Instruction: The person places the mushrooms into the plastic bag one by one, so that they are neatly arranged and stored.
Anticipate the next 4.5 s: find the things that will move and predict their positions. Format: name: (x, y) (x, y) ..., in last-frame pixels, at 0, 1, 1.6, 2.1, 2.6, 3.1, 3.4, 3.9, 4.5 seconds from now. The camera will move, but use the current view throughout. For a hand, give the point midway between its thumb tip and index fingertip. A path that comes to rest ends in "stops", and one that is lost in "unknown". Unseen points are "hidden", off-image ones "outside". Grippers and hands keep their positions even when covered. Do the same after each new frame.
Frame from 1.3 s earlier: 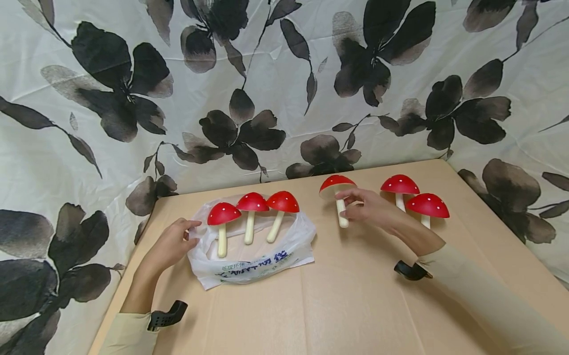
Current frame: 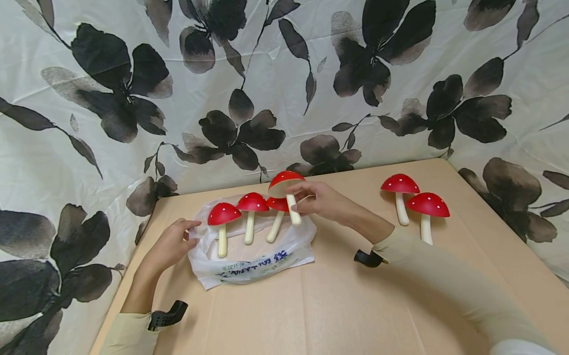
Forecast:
red toy mushroom with white stem: (288, 190) (248, 203) (235, 212) (229, 217) (233, 224) (243, 230) (245, 230) (241, 230) (238, 232)
right hand: (288, 201) (249, 216) (235, 226) (228, 234) (229, 245) (245, 253) (253, 236) (245, 224) (240, 226)

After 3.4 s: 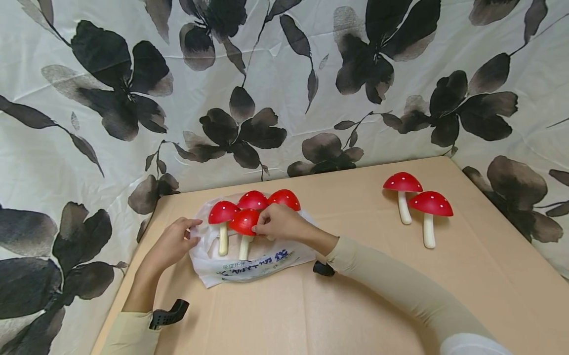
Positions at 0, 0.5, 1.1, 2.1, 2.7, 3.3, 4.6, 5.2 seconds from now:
red toy mushroom with white stem: (246, 229) (242, 229) (239, 230) (222, 239) (227, 224) (224, 242) (214, 244) (210, 233)
right hand: (254, 235) (246, 222) (241, 225) (224, 231) (229, 217) (221, 233) (215, 236) (215, 225)

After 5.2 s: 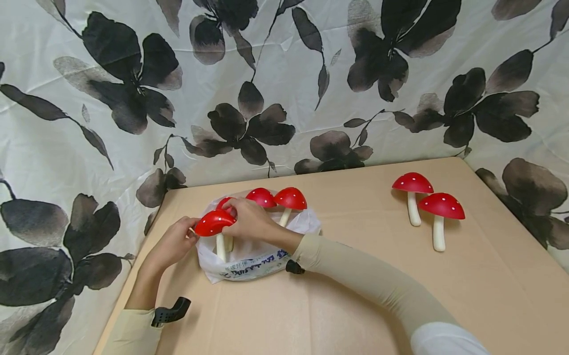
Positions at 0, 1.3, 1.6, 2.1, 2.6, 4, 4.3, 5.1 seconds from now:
right hand: (221, 221) (231, 227) (247, 224) (306, 210) (365, 205) (442, 238) (441, 236) (457, 216)

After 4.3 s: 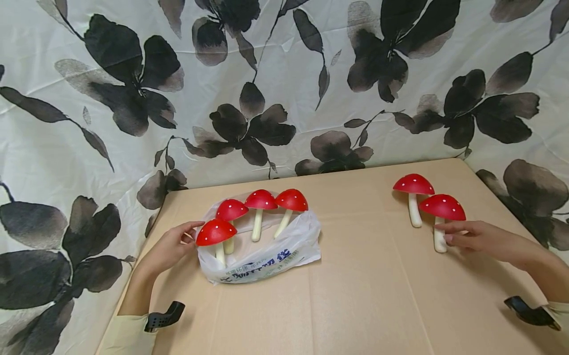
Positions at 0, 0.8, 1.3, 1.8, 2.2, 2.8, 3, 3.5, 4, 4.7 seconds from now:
red toy mushroom with white stem: (441, 215) (447, 206) (414, 179) (357, 174) (313, 180) (268, 191) (263, 196) (251, 212) (251, 219) (247, 220)
right hand: (443, 236) (459, 216) (423, 193) (362, 185) (319, 193) (272, 202) (264, 209) (252, 228) (262, 235) (240, 215)

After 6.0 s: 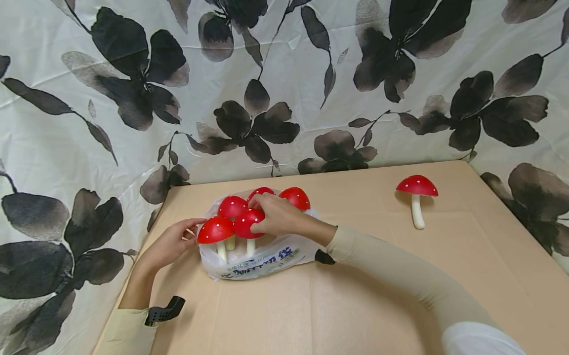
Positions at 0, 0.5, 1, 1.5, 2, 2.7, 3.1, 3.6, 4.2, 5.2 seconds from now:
left hand: (199, 233) (200, 230) (202, 222) (201, 222) (200, 222) (200, 220) (202, 216) (204, 211) stops
right hand: (248, 220) (252, 224) (247, 227) (247, 229) (242, 228) (256, 222) (281, 214) (330, 204) (384, 204) (427, 216)

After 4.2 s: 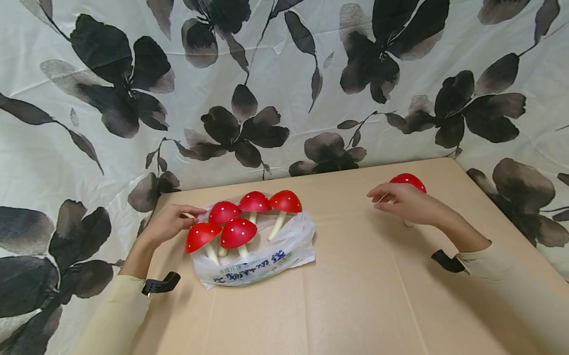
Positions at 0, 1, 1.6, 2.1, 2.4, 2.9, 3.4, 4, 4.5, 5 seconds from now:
red toy mushroom with white stem: (408, 185) (408, 185) (400, 192) (395, 190) (382, 190) (364, 188) (345, 182) (304, 183) (279, 191) (260, 202)
right hand: (374, 203) (416, 213) (401, 208) (395, 203) (388, 198) (372, 198) (352, 194) (311, 195) (286, 202) (268, 211)

